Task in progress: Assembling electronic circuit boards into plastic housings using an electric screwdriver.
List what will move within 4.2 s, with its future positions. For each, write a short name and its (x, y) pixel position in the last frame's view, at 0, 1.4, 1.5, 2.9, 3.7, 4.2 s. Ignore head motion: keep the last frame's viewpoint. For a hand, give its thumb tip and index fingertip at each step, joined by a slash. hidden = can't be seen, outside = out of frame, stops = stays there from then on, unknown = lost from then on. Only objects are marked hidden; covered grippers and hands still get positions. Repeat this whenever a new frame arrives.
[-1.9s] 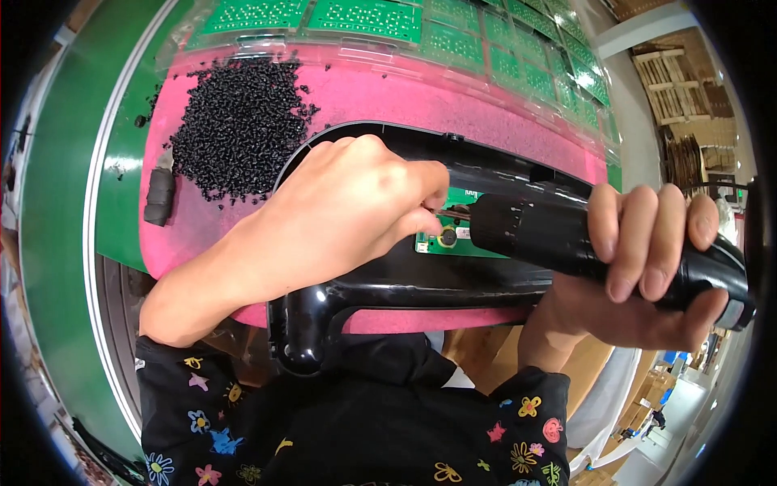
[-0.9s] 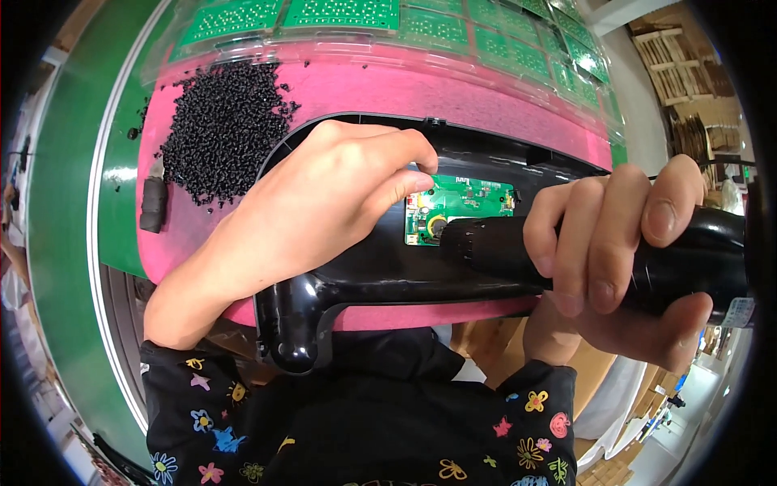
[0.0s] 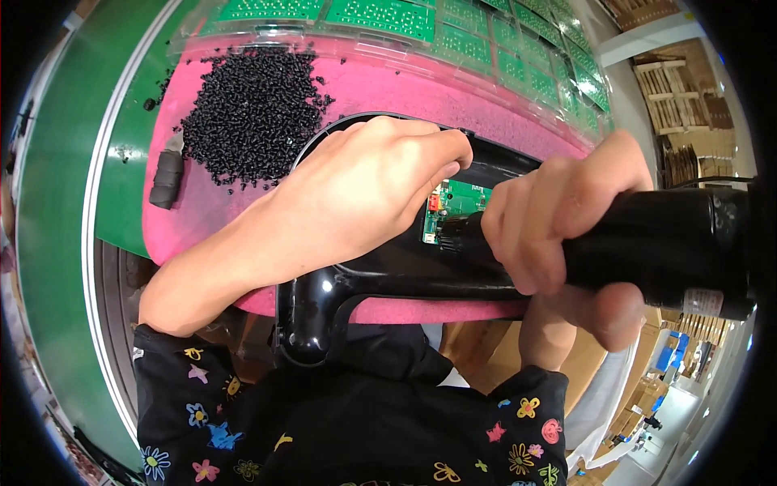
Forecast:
black electric screwdriver: (595, 243) (637, 259) (636, 259) (590, 152) stops
black plastic housing: (437, 258) (437, 258) (437, 258) (452, 241) (487, 234) (91, 114)
green circuit board: (464, 204) (464, 204) (464, 204) (459, 241) (448, 249) hidden
left hand: (439, 175)/(455, 154) (401, 270)/(451, 217) (403, 275)/(452, 213) (406, 176)/(398, 152) (381, 189)/(361, 180) (40, 227)/(45, 207)
right hand: (622, 318)/(577, 190) (682, 312)/(667, 229) (681, 313)/(667, 230) (674, 251)/(689, 217) outside (604, 343)/(609, 340)

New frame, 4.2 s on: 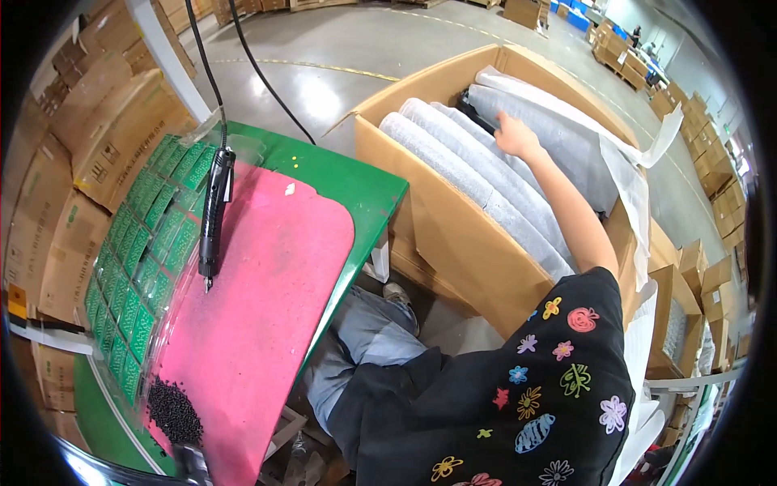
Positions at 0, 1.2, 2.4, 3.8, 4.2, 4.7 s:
black plastic housing: (152, 474) hidden outside stops
black plastic housing: (478, 114) (350, 246) (251, 340) (254, 356) stops
green circuit board: hidden hidden (162, 192) (262, 335) stops
left hand: outside (168, 406)/(148, 378) (199, 357)/(176, 343) (254, 384)/(222, 354) stops
right hand: (499, 132)/(500, 122) (390, 275)/(389, 263) (169, 215)/(132, 171) (291, 317)/(247, 295) stops

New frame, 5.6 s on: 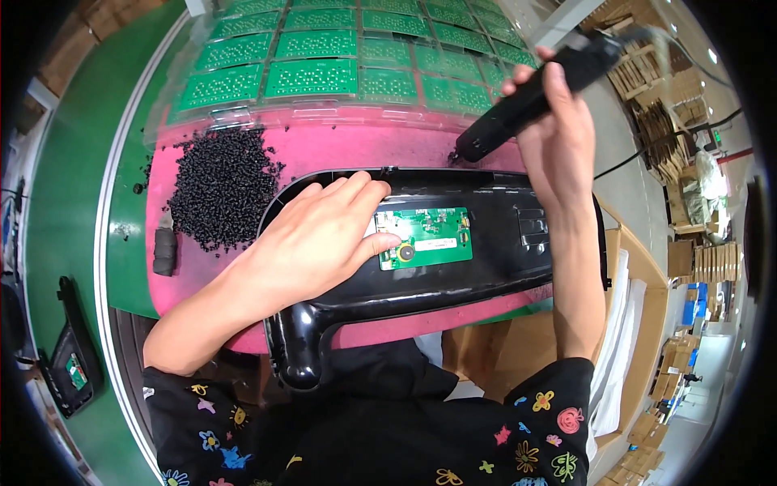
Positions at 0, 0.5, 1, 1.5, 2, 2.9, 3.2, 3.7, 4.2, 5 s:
black electric screwdriver: (534, 100) (536, 185) (538, 204) (540, 219) (534, 224) (558, 186) (533, 167) (505, 217) (502, 218) (486, 212)
left hand: (388, 243)/(381, 195) (412, 265)/(406, 236) (381, 230)/(386, 224) (397, 241)/(398, 229) (387, 247)/(388, 240) (365, 252)/(368, 247) (362, 247)/(361, 243) (375, 248)/(377, 235) (381, 237)/(373, 225) unknown
right hand: (558, 70)/(536, 56) (621, 160)/(584, 111) (622, 199)/(594, 132) (643, 241)/(637, 172) (638, 271)/(641, 195) (574, 181)/(567, 133) (527, 161)/(521, 114) (628, 254)/(617, 177) (618, 290)/(614, 186) (562, 271)/(555, 174)

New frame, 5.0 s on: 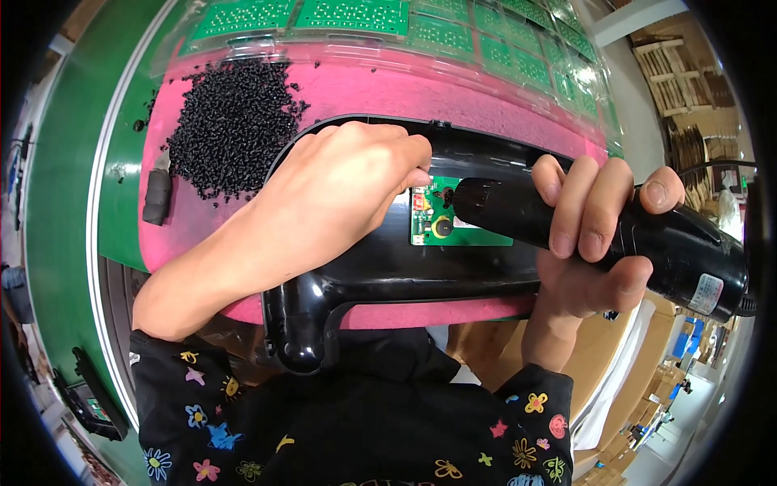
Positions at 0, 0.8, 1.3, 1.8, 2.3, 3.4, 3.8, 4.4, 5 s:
black electric screwdriver: (583, 225) (568, 141) (601, 226) (600, 239) (584, 270) (604, 266) (646, 242) (650, 249) (651, 250)
right hand: (642, 319)/(656, 198) (531, 134)/(521, 60) (711, 273)/(704, 201) (665, 288)/(648, 166) (590, 367)/(613, 232) (701, 360)/(721, 268) (718, 328)/(715, 209) (667, 331)/(665, 257) (663, 325)/(675, 268)

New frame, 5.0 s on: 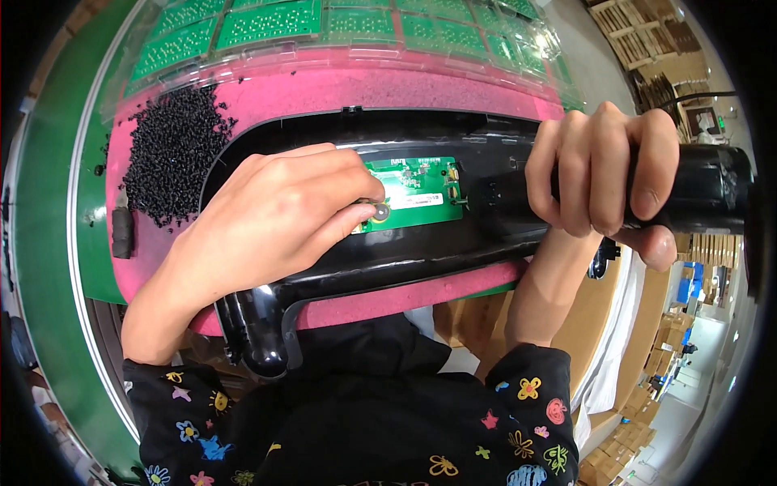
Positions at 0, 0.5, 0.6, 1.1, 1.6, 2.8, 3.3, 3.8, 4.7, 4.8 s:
black electric screwdriver: (613, 190) (605, 186) (607, 198) (608, 185) (520, 79) (523, 93) stops
black plastic housing: (410, 238) (410, 238) (410, 238) (408, 236) (404, 224) (50, 179) hidden hidden (42, 340) (42, 340)
green circuit board: (408, 193) (408, 193) (408, 193) (401, 191) (399, 199) hidden hidden hidden (44, 348) (44, 348)
black plastic housing: hidden hidden hidden hidden hidden hidden (602, 213) (599, 236) (508, 237) (456, 233)
white foam wrapping sheets: (613, 340) (613, 340) (613, 340) (613, 340) (613, 340) (626, 341) (617, 351) (632, 318) stops
left hand: (357, 212)/(366, 196) (353, 214)/(364, 196) (353, 213)/(364, 194) (316, 132)/(330, 103) (306, 146)/(302, 119) (27, 284)/(22, 266) (37, 265)/(24, 281) (33, 242)/(34, 228) (365, 163)/(383, 84) (357, 159)/(366, 106)
right hand: (646, 274)/(646, 203) (624, 279)/(619, 217) (620, 289)/(614, 236) (633, 296)/(605, 226) (574, 57)/(576, 60) (581, 280)/(604, 261) (615, 290)/(621, 272) (560, 277)/(552, 263) (492, 306)/(501, 295) (446, 296)/(474, 272)

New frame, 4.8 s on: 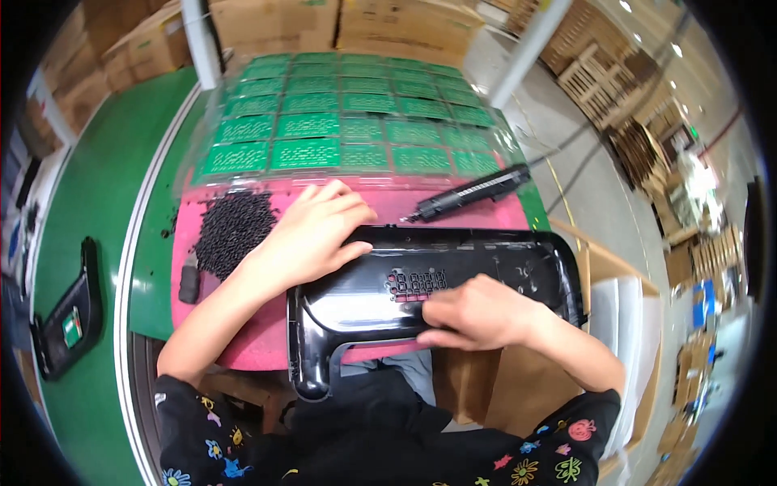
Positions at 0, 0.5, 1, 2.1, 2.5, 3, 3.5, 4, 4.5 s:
black plastic housing: (427, 288) (406, 280) (396, 279) (404, 308) stops
green circuit board: (310, 125) (310, 125) (304, 128) (406, 289) (401, 307) (398, 296) (393, 275) stops
left hand: (363, 247)/(367, 215) (342, 234)/(340, 227) (334, 226)/(331, 214) (351, 308)/(375, 253) (351, 321)/(373, 273) (354, 317)/(370, 266) (350, 307)/(363, 252) stops
right hand: (428, 335)/(445, 315) (321, 134)/(315, 110) (315, 138)/(314, 129) (458, 271)/(457, 237) (443, 308)/(444, 288) (440, 316)/(445, 276) (434, 294)/(433, 250) stops

